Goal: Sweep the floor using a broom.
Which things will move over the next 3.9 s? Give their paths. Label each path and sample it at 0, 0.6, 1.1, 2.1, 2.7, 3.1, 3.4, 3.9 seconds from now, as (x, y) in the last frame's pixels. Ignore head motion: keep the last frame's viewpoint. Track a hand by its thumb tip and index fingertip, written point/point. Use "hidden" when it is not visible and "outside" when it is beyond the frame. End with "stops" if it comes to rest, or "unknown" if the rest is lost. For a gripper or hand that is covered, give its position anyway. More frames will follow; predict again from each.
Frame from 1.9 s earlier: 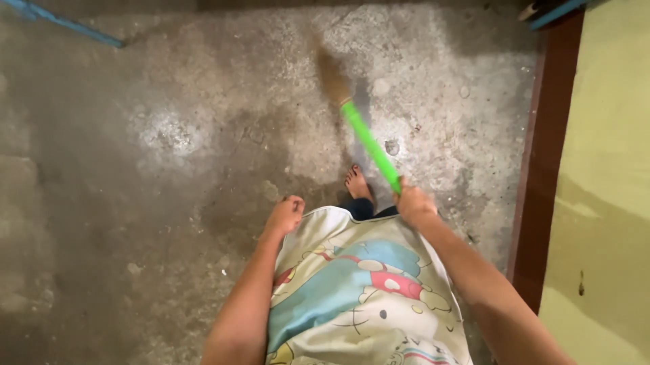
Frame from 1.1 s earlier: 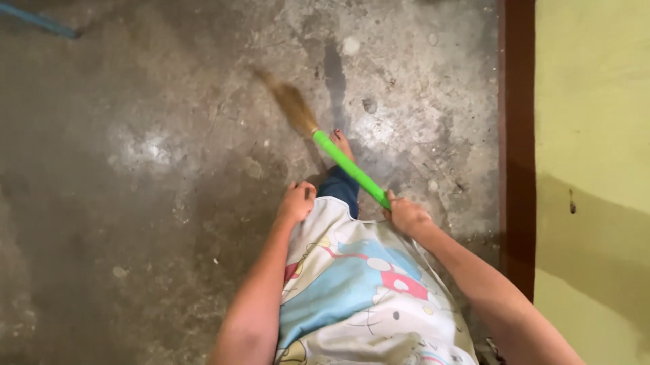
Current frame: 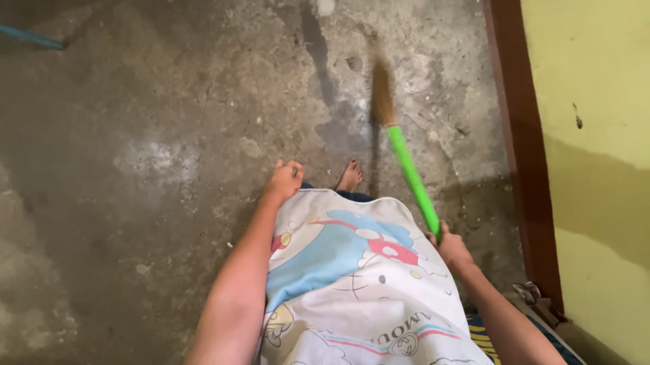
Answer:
grass broom with green handle: (401, 152) (396, 69) (395, 57) outside outside outside outside outside
left hand: (301, 169)/(299, 167) (294, 155)/(293, 153) (278, 77)/(277, 76) (271, 46)/(269, 49) (304, 57)/(304, 53) (310, 48)/(309, 43) (288, 12)/(285, 4) outside
right hand: (429, 233)/(445, 219) (430, 170)/(446, 155) (409, 144)/(438, 122) (382, 8)/outside outside outside outside outside

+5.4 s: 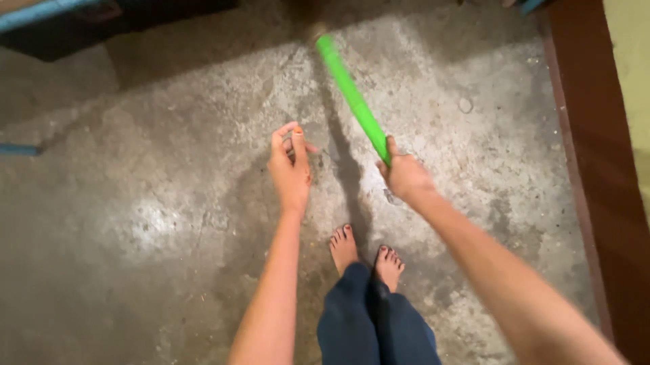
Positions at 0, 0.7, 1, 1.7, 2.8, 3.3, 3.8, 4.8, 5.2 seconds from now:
grass broom with green handle: (338, 70) (322, 95) (393, 53) (343, 157) (619, 308) outside outside outside outside
left hand: (297, 133)/(299, 127) (311, 153)/(327, 165) (318, 161)/(334, 177) (351, 173)/(365, 193) (319, 290)/(334, 293) outside outside outside outside
right hand: (378, 163)/(392, 133) (391, 179)/(399, 150) (437, 181)/(451, 153) (447, 276)/(452, 230) outside outside outside outside outside

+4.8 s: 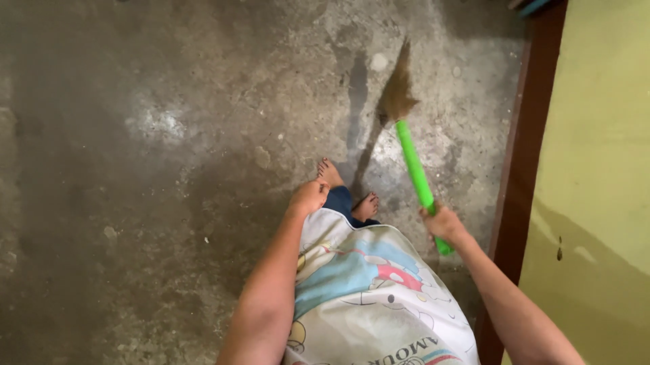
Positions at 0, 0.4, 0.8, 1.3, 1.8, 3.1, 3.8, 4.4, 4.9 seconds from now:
grass broom with green handle: (410, 152) (304, 123) (381, 83) (287, 75) outside (317, 13) (291, 52) (218, 2) (298, 0)
left hand: (327, 186)/(326, 187) (309, 164)/(307, 167) (292, 169)/(293, 168) (293, 148)/(293, 149) (319, 123)/(319, 128) (275, 117)/(274, 120) (259, 112)/(259, 112) (238, 96)/(241, 99) (228, 98)/(230, 98)
right hand: (420, 208)/(424, 210) (360, 171)/(366, 157) (386, 126)/(392, 136) (354, 99)/(358, 85) (454, 10)/(455, 24) (359, 49)/(375, 54) (330, 87)/(345, 87) (277, 34)/(290, 21) (295, 39)/(300, 53)

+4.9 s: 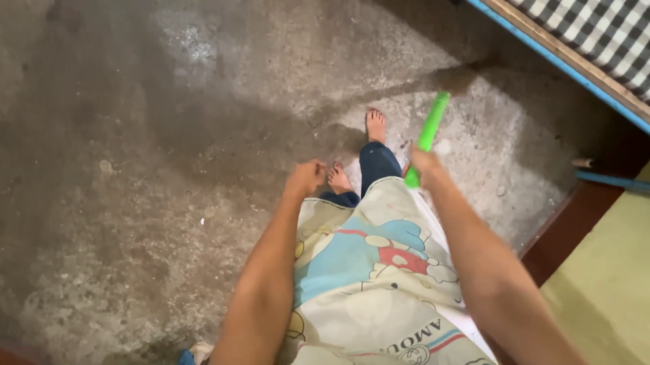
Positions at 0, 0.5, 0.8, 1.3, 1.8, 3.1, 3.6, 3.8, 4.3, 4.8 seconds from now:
grass broom with green handle: (434, 118) (390, 42) (447, 38) (374, 15) outside outside outside (290, 21) (362, 17) (260, 73)
left hand: (323, 169)/(322, 165) (339, 144)/(337, 144) (344, 132)/(343, 131) (355, 105)/(351, 105) (327, 129)/(323, 132) (330, 88)/(327, 93) (333, 136)/(330, 141) (339, 135)/(336, 138) (328, 172)/(326, 173) (325, 190)/(326, 194)
right hand: (410, 147)/(407, 159) (448, 118)/(455, 88) (432, 95)/(448, 89) (446, 80)/(445, 51) (430, 44)/(437, 37) (449, 16)/outside (374, 8)/(378, 8) (368, 32)/(361, 14) (388, 62)/(398, 68) (327, 91)/(337, 90)

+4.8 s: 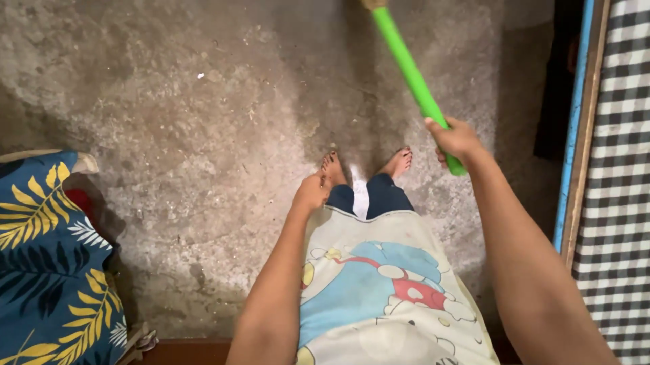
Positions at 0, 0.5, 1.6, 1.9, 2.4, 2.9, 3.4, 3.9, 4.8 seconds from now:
grass broom with green handle: (399, 48) (355, 128) (303, 35) (466, 39) (458, 58) outside outside outside outside
left hand: (331, 178)/(327, 180) (300, 190)/(300, 191) (272, 172)/(272, 184) (297, 149)/(296, 153) (331, 134)/(331, 138) (388, 68)/(383, 71) (363, 37)/(359, 46) outside/(354, 3) outside
right hand: (425, 122)/(428, 129) (350, 189)/(363, 196) (329, 109)/(337, 114) (430, 108)/(425, 119) (412, 99)/(413, 110) (471, 6)/(477, 4) (446, 4)/(462, 8) outside outside

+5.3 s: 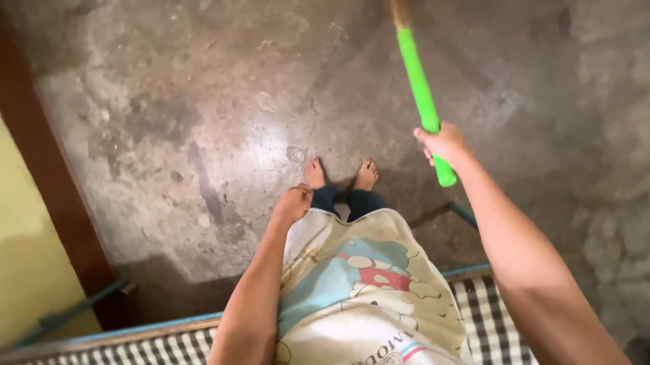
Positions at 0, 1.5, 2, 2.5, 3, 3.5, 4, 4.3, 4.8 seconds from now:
grass broom with green handle: (414, 68) (342, 168) (355, 91) (282, 240) (281, 142) (239, 218) (270, 138) (265, 81) (299, 83)
left hand: (310, 191)/(309, 191) (280, 219)/(281, 214) (276, 223)/(275, 218) (270, 230)/(271, 227) (257, 244)/(260, 241) (254, 245)/(257, 243) (243, 221)/(246, 220) (237, 210)/(241, 210) (227, 211)/(231, 211)
right hand: (416, 132)/(425, 139) (419, 180)/(430, 163) (410, 135)/(432, 125) (330, 225)/(321, 209) (339, 172)/(341, 150) (304, 211)/(294, 191) (334, 151)/(329, 134) (318, 119)/(328, 102) (367, 93)/(377, 73)

